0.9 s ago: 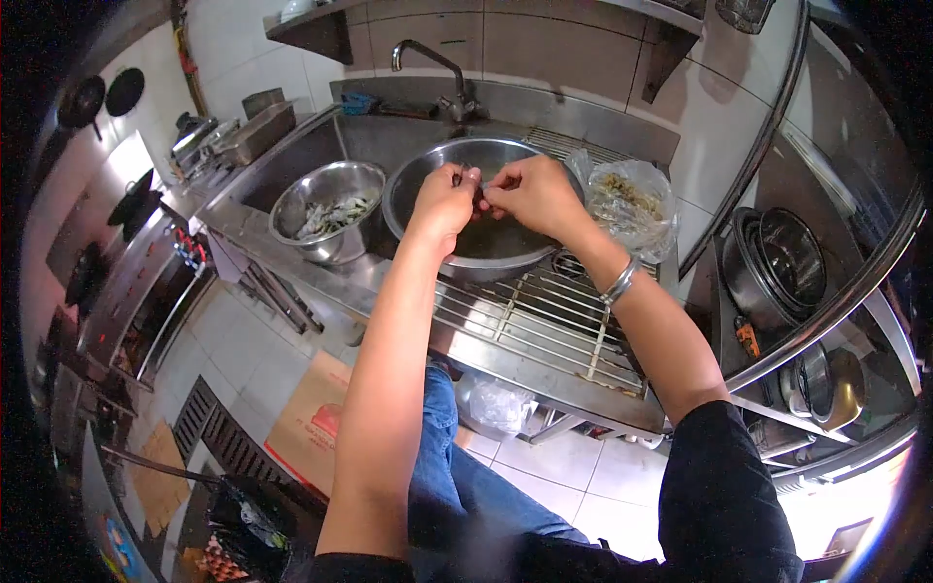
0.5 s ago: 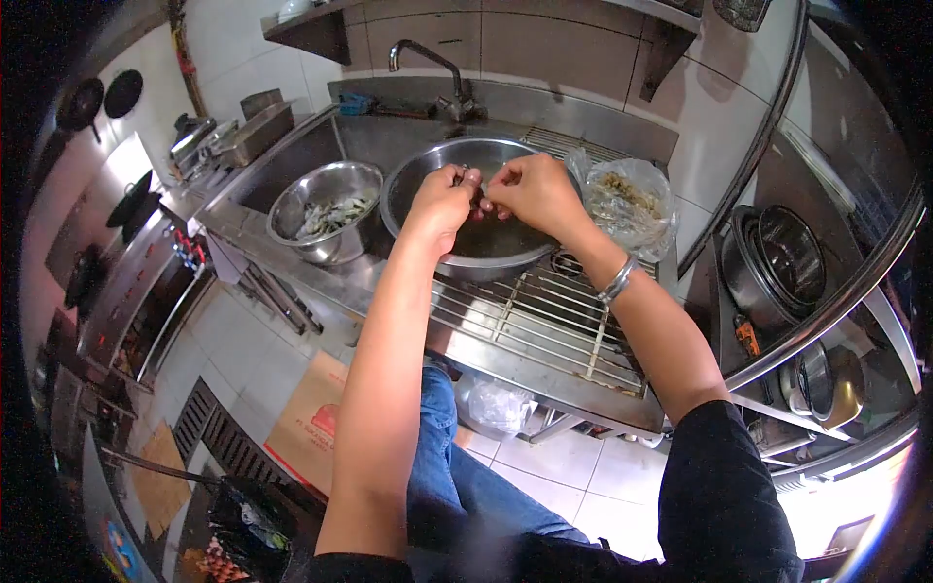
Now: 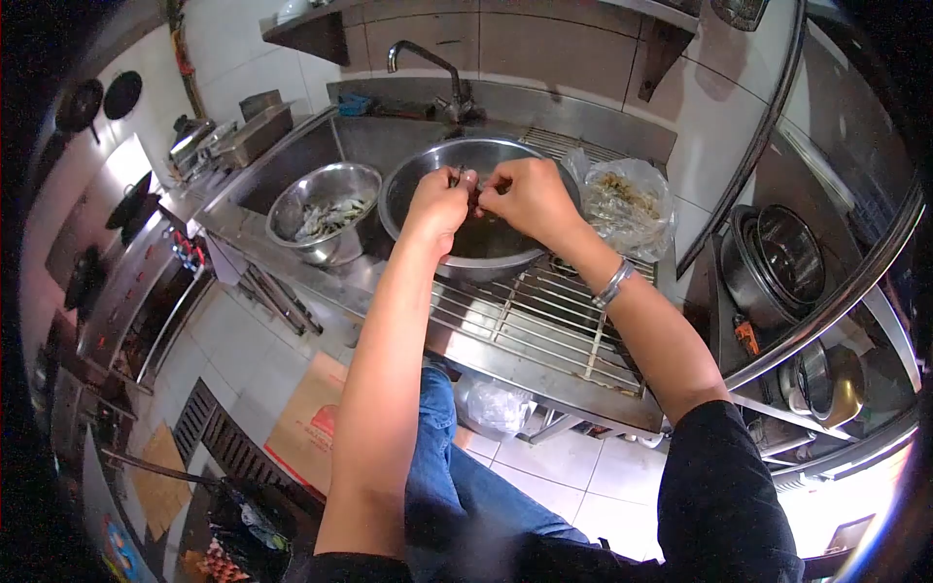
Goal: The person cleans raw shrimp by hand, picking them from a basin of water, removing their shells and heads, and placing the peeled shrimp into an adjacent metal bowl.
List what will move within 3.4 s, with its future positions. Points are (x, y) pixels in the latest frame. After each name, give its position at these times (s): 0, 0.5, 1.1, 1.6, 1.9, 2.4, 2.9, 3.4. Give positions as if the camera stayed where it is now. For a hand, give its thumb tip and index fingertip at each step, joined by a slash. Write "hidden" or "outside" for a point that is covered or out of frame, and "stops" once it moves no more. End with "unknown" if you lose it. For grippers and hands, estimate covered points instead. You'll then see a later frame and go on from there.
raw gray shrimp: (472, 192) (465, 179) (480, 197) (482, 195) (482, 186) (447, 188) (438, 198) hidden
left hand: (474, 167)/(478, 182) (459, 155)/(465, 165) (487, 181)/(489, 191) (479, 203)/(488, 199) (482, 193)/(491, 193) (439, 159)/(445, 160) (433, 149)/(438, 164) (474, 158)/(469, 166)
right hand: (490, 191)/(497, 186) (501, 170)/(498, 175) (494, 176)/(492, 177) (497, 195)/(511, 189) (496, 182)/(516, 185) (607, 143)/(608, 133) (524, 229)/(521, 219) (488, 203)/(496, 173)

